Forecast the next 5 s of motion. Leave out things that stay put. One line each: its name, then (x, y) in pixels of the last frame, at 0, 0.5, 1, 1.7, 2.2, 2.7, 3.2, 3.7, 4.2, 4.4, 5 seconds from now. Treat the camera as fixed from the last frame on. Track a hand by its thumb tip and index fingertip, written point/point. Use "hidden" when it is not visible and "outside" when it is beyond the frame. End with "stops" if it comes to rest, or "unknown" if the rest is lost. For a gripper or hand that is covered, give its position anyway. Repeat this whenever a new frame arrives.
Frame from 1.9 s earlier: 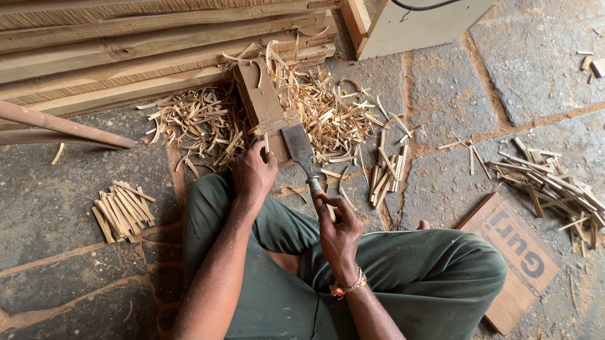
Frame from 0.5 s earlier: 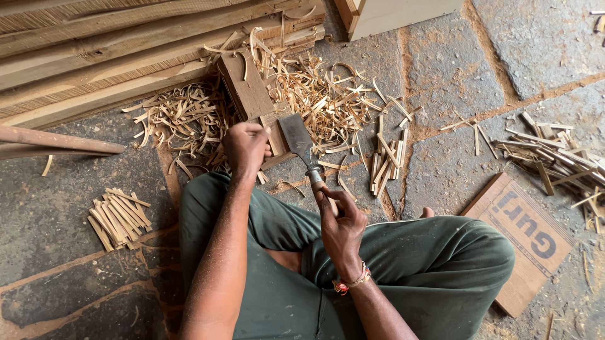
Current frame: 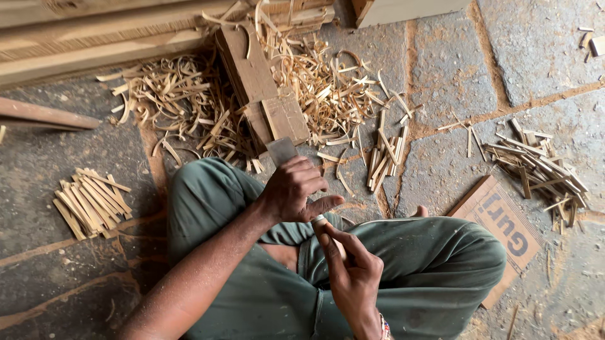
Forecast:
wide chisel with wooden handle: (310, 206) (314, 209) (308, 190) (327, 164) (324, 167) (322, 165) (321, 165) (321, 164) (323, 162) (330, 174) (321, 209)
thin wooden strip: (270, 120) (270, 120) (270, 120) (277, 126) (277, 114) (302, 115) (281, 126) (278, 123) (281, 125) (280, 116) (280, 116)
left hand: (342, 206)/(320, 195) (330, 198)/(335, 184) (320, 176)/(331, 142) (275, 128)/(271, 128) (277, 126)/(275, 132) (300, 127)/(295, 118) (278, 129)/(278, 129) (281, 124)/(275, 130) (277, 106)/(265, 113) (337, 152)/(327, 131) (342, 197)/(344, 173)
right hand: (329, 240)/(329, 225) (332, 245)/(329, 238) (322, 213)/(323, 216) (340, 197)/(338, 190) (335, 197)/(335, 195) (331, 196)/(332, 195) (330, 196)/(332, 196) (330, 196)/(331, 196) (335, 194)/(334, 191) (352, 213)/(350, 209) (339, 239)/(336, 234)

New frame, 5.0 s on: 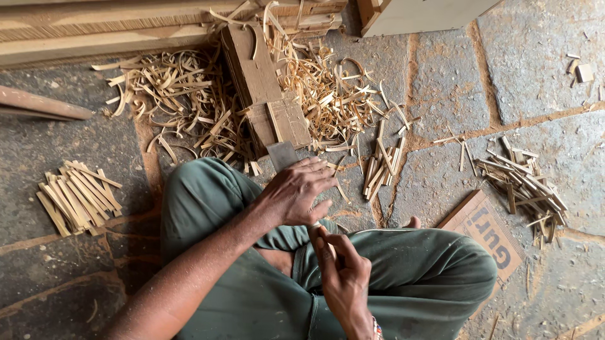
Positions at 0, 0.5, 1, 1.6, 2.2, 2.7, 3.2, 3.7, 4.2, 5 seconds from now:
wide chisel with wooden handle: (307, 212) (303, 199) (308, 172) (316, 172) (317, 173) (317, 173) (318, 172) (316, 208) (313, 209) (296, 169)
thin wooden strip: (275, 122) (275, 122) (279, 123) (283, 124) (329, 179) (265, 119) (274, 131) (271, 126) (271, 126) (259, 125)
left hand: (328, 202)/(332, 179) (319, 183)/(333, 155) (314, 146)/(311, 129) (276, 134)/(273, 132) (317, 178)/(316, 170) (262, 127)/(266, 130) (271, 111)/(263, 121) (352, 219)/(333, 208) (349, 214)/(341, 193) (330, 163)/(330, 135)
right hand: (322, 243)/(319, 238) (317, 223)/(315, 219) (319, 200)/(318, 190) (325, 203)/(324, 198) (323, 202)/(322, 198) (324, 203)/(322, 200) (324, 201)/(324, 195) (331, 244)/(332, 234) (325, 242)/(327, 245) (305, 191)/(306, 195)

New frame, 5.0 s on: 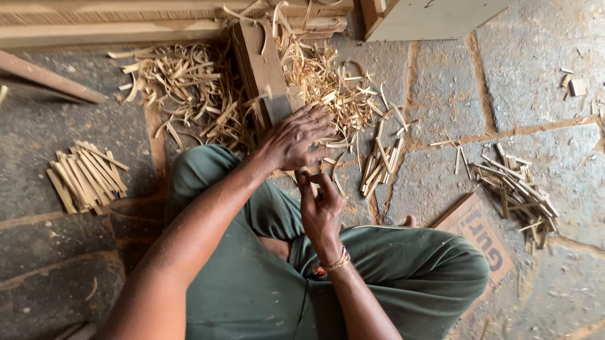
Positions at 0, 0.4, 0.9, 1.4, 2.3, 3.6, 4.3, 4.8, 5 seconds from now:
wide chisel with wooden handle: (297, 159) (306, 153) (309, 157) (296, 159) (298, 155) (292, 159) (279, 148) (283, 152) (288, 151)
thin wooden strip: (263, 113) (257, 112) (273, 108) (284, 156) (56, 164) (116, 145) stops
thin wooden strip: (383, 155) (383, 155) (383, 155) (383, 155) (383, 155) (385, 158) (382, 175) (371, 176) (362, 168)
left hand: (330, 154)/(331, 129) (263, 122)/(258, 120) (275, 119)/(268, 120) (289, 163)/(290, 153) (59, 152)/(57, 156) (385, 145)/(384, 149) (378, 173)/(375, 169) (360, 169)/(365, 169) (356, 169)/(357, 160)
right hand: (304, 178)/(305, 183) (316, 182)/(316, 179) (315, 186)/(316, 183) (303, 185)/(308, 179) (305, 184)/(312, 174) (285, 193)/(288, 191) (274, 187)/(281, 185) (281, 193)/(301, 190) (282, 192)/(301, 180)

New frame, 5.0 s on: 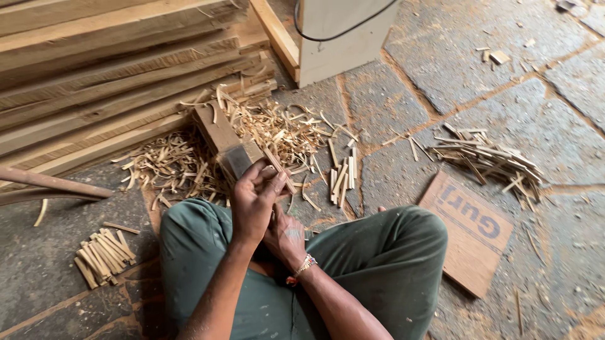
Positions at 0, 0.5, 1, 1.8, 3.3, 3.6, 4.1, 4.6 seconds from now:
wide chisel with wooden handle: (253, 189) (255, 188) (277, 184) (274, 186) (277, 217) (274, 219) (266, 219) (279, 221)
thin wooden strip: (279, 170) (279, 181) (226, 161) (237, 160) (232, 158) stops
left hand: (281, 174)/(283, 169) (266, 179)/(267, 167) (228, 163)/(227, 160) (252, 176)/(246, 167) (296, 206)/(276, 214) (293, 204)/(272, 214) (285, 207)/(270, 215) (292, 200)/(277, 209)
right hand: (258, 225)/(273, 209) (263, 220)/(273, 210) (278, 213)/(290, 202) (273, 212)/(286, 205) (295, 242)/(298, 227) (290, 247)/(294, 232) (279, 244)/(284, 235) (285, 243)/(288, 232)

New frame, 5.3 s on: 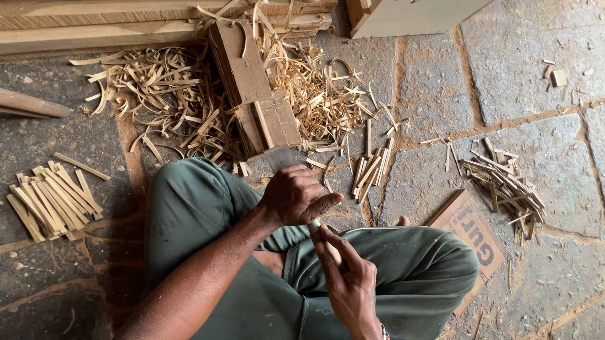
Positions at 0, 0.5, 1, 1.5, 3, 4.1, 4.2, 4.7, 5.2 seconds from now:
wide chisel with wooden handle: (306, 210) (306, 210) (299, 186) (292, 162) (289, 157) (289, 163) (287, 162) (289, 162) (301, 162)
thin wooden strip: (263, 125) (263, 125) (263, 125) hidden (113, 54) (281, 180) (278, 179) (277, 182) (260, 141)
curved wood shaving: hidden hidden hidden hidden (84, 43) (84, 85) (75, 85) (87, 98) (87, 98)
left hand: (339, 202)/(305, 205) (336, 213)/(327, 182) (328, 178)/(332, 144) (307, 124)/(299, 104) (114, 35)/(91, 39) (131, 89)/(136, 97) (123, 89)/(46, 85) (280, 180)/(274, 174) (263, 130)/(255, 142)
right hand: (322, 248)/(324, 229) (320, 246)/(318, 232) (309, 213)/(307, 208) (298, 186)/(299, 183) (298, 188)/(298, 180) (277, 195)/(277, 201) (275, 194)/(277, 202) (277, 200)/(280, 192) (293, 197)/(310, 173)

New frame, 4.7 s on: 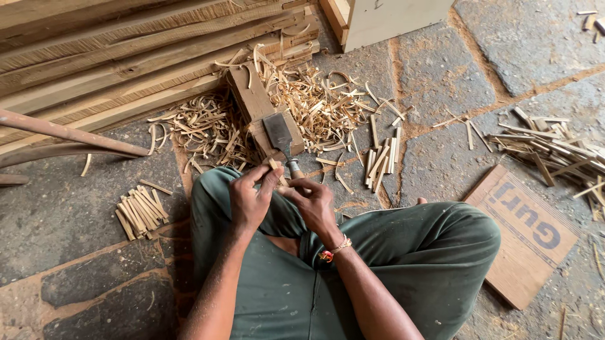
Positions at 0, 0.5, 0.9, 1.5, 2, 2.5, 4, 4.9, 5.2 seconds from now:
wide chisel with wooden handle: (290, 158) (302, 156) (303, 156) (303, 156) (303, 158) (311, 158) (313, 199) (316, 160) (316, 192)
thin wooden strip: (278, 173) (269, 147) (270, 139) (272, 139) (272, 136) (274, 137) (270, 130) stops
left hand: (278, 169)/(276, 167) (271, 139)/(267, 149) (271, 130)/(265, 138) (272, 133)/(270, 139) (273, 130)/(269, 135) (276, 110)/(271, 117) (332, 190)/(333, 180) (325, 160)/(329, 145) (340, 193)/(330, 188)
right hand: (283, 190)/(289, 185) (298, 186)/(313, 166) (299, 186)/(314, 169) (299, 188)/(314, 172) (302, 185)/(313, 171) (321, 185)/(324, 174) (322, 225)/(321, 225) (326, 180)/(325, 172) (337, 220)/(336, 211)

